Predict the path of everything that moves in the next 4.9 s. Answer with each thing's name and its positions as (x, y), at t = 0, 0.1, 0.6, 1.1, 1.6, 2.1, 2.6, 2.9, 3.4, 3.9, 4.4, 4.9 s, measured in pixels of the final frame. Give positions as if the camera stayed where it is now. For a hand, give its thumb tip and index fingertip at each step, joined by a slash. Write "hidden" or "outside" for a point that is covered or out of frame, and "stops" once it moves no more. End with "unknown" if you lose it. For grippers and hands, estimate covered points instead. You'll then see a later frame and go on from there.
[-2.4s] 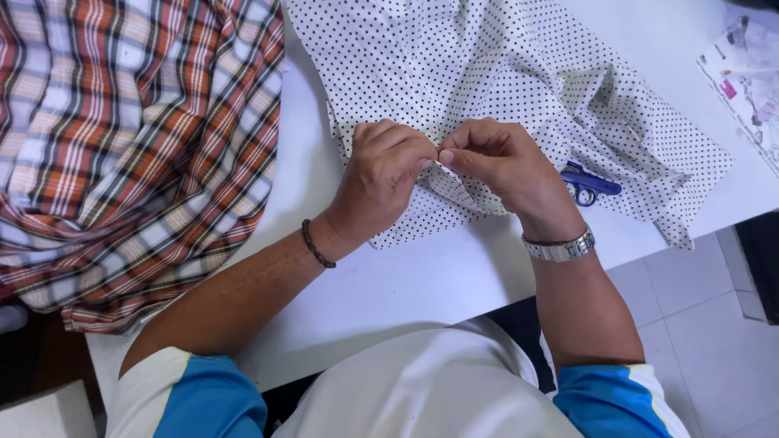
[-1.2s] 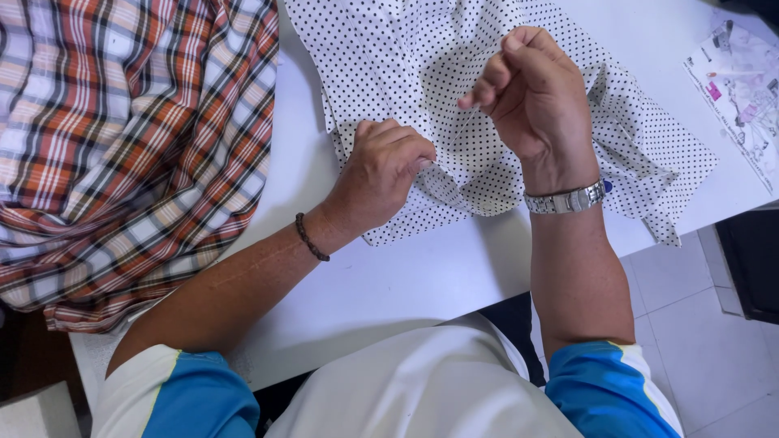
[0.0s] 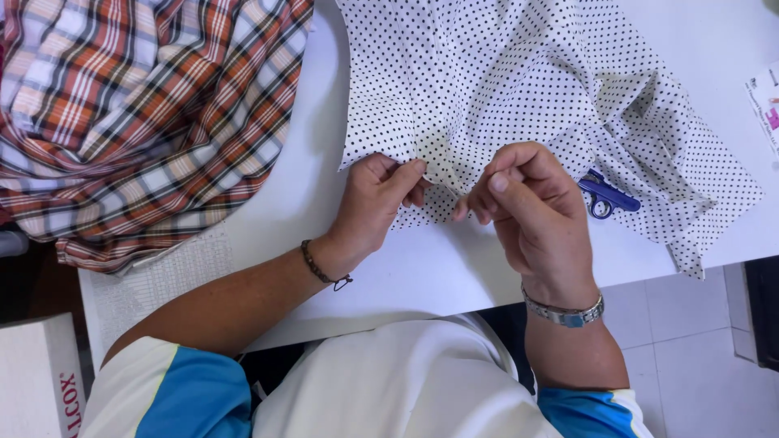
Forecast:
white polka-dot shirt: (536, 103) (531, 104) (524, 104) (521, 104) (519, 102) (518, 103) (516, 100) (514, 98) (511, 94) (515, 95) (525, 93) (537, 84)
sewing needle with thread: (491, 174) (500, 163) (472, 158) (451, 159) (434, 161) (420, 163) (418, 163) (416, 162) (415, 165) (416, 163) (425, 166) (445, 140)
left hand: (422, 163)/(421, 185) (418, 165)/(416, 192) (412, 164)/(415, 188) (408, 161)/(410, 181) (409, 164)/(408, 185) (403, 161)/(402, 184) (406, 160)/(406, 188) (405, 157)/(407, 186) (405, 155)/(405, 182) (407, 156)/(404, 181) (404, 155)/(405, 173) (424, 127)/(428, 134)
right hand: (497, 178)/(492, 176) (506, 167)/(504, 166) (483, 162)/(476, 159) (463, 163)/(460, 134) (448, 159)/(437, 126) (440, 164)/(429, 137) (424, 152)/(424, 155) (421, 155)/(422, 157) (421, 170)/(424, 141) (422, 181)/(416, 152) (439, 159)/(424, 146) (455, 134)/(454, 129)

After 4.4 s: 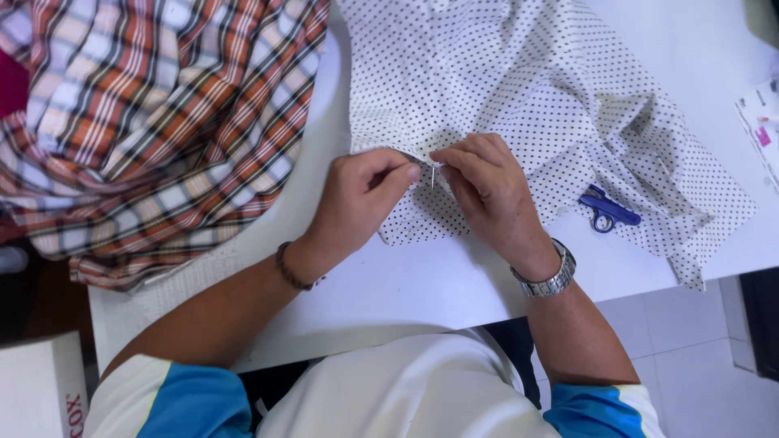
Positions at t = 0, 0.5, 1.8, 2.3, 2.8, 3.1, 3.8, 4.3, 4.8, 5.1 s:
sewing needle with thread: (433, 175) (454, 150) (488, 158) (463, 158) (461, 160) stops
left hand: (414, 164)/(414, 181) (432, 137)/(437, 144) (443, 136)/(449, 146) (449, 135)/(453, 147) (446, 134)/(453, 146) (445, 135)/(452, 147) (442, 140)/(450, 151) (444, 138)/(452, 148) (441, 142)/(452, 150) (439, 142)/(449, 147)
right hand: (447, 169)/(433, 156) (463, 145)/(463, 140) (500, 163)/(494, 148) (474, 165)/(469, 157) (477, 166)/(467, 160) (474, 166)/(465, 160) stops

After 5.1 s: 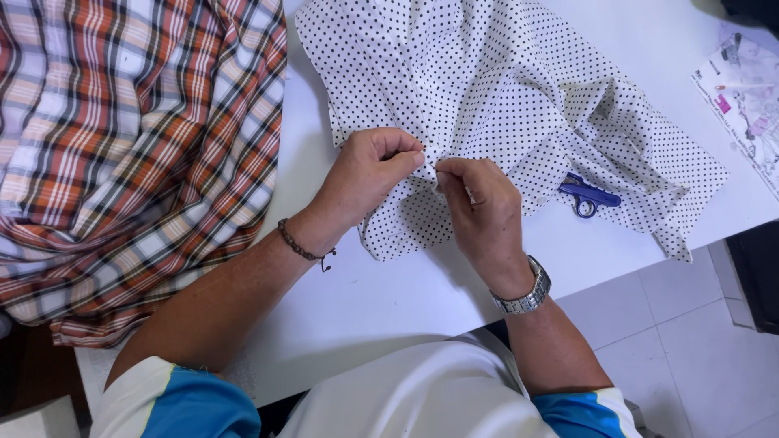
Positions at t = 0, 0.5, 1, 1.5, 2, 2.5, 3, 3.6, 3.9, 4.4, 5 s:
white polka-dot shirt: (503, 107) (505, 109) (503, 108) (503, 109) (503, 110) (505, 110) (511, 109) (503, 114) (509, 112) (513, 113) (519, 110)
sewing needle with thread: (433, 168) (438, 168) (446, 172) (457, 179) (452, 176) (429, 174) hidden hidden hidden (432, 165) (427, 165)
left hand: (416, 156)/(427, 159) (416, 157)/(428, 156) (417, 160)/(426, 160) (418, 166)/(428, 161) (419, 163)/(430, 161) (422, 169)/(431, 168) (426, 165)/(433, 165) (424, 158)/(431, 160) (424, 160)/(433, 163) (426, 161)/(437, 165) (432, 168)/(434, 168)
right hand: (447, 172)/(439, 168) (449, 171)/(439, 166) (452, 173)/(451, 174) (467, 181)/(464, 183) (463, 179)/(458, 189) (456, 179)/(451, 188) (446, 167)/(449, 162) (448, 179)/(442, 160) (444, 177)/(436, 154) (441, 176)/(438, 164) (432, 167)/(437, 172)

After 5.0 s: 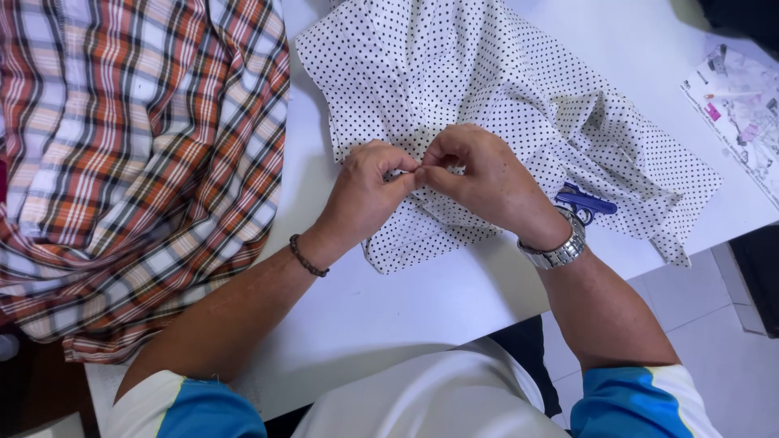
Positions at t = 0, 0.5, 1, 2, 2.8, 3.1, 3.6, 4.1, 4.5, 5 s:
white polka-dot shirt: (502, 112) (503, 110) (506, 113) (495, 125) (491, 123) (494, 123) (486, 122) (488, 123) stops
sewing needle with thread: (417, 169) (425, 157) (421, 159) (456, 81) (434, 204) (421, 227) (420, 184) stops
left hand: (423, 172)/(425, 173) (420, 175)/(424, 165) (414, 168)/(420, 165) (419, 178)/(417, 175) (416, 169)/(408, 177) (408, 167)/(413, 172) (406, 164)/(411, 171) (406, 167)/(412, 172) (406, 167)/(413, 173) (407, 175)/(416, 177)
right hand: (422, 171)/(428, 176) (430, 151)/(430, 162) (426, 166)/(428, 171) (452, 93)/(443, 78) (444, 208)/(439, 215) (429, 229)/(419, 223) (430, 190)/(424, 185) (434, 190)/(427, 184) (435, 187)/(427, 183) (438, 188)/(437, 190)

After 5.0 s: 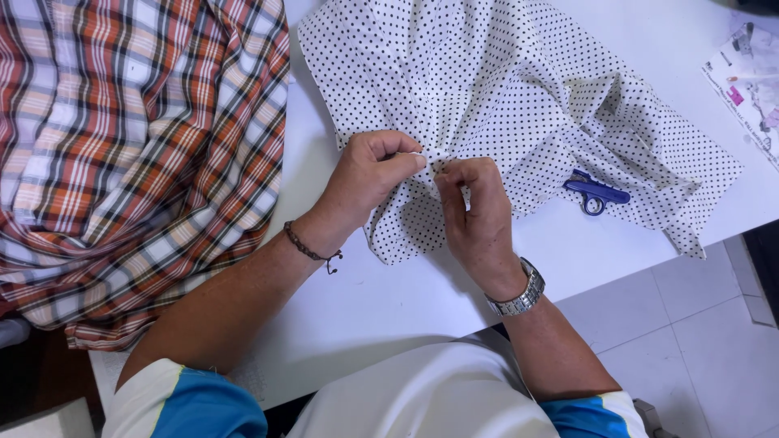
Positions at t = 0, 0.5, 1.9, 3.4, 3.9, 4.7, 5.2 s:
sewing needle with thread: (435, 170) (428, 174) (431, 166) (454, 90) (467, 126) (433, 180) (431, 177)
left hand: (418, 163)/(427, 165) (418, 155)/(425, 156) (419, 163)/(425, 168) (426, 172)/(416, 175) (418, 163)/(410, 177) (416, 158)/(423, 165) (414, 157)/(421, 164)
right hand: (450, 177)/(449, 179) (436, 186)/(431, 177) (438, 159)/(439, 149) (449, 99)/(444, 90) (468, 134)/(473, 126) (447, 187)/(437, 182) (445, 185)/(435, 180)

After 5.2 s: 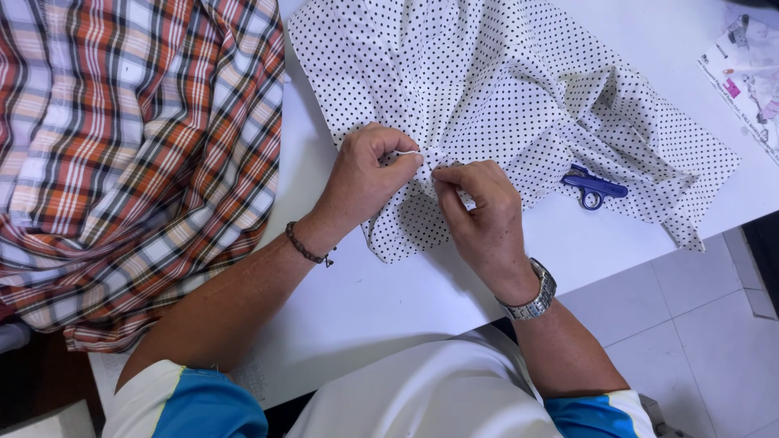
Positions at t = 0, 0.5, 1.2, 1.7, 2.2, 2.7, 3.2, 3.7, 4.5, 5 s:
white polka-dot shirt: (503, 102) (502, 102) (515, 96) (519, 96) (514, 100) (512, 100) (510, 97) (507, 99) (515, 103) (519, 102)
sewing needle with thread: (431, 172) (426, 176) (432, 163) (425, 157) (426, 152) (421, 151) (420, 147) (420, 152) (432, 152) (438, 155)
right hand: (446, 179)/(435, 175) (441, 181)/(445, 176) (431, 179)/(438, 151) (427, 154)/(431, 159) (426, 146)/(430, 159) (426, 146)/(442, 173) (421, 139)/(429, 155) (423, 149)/(432, 167) (443, 141)/(425, 149) (450, 157)/(438, 162)

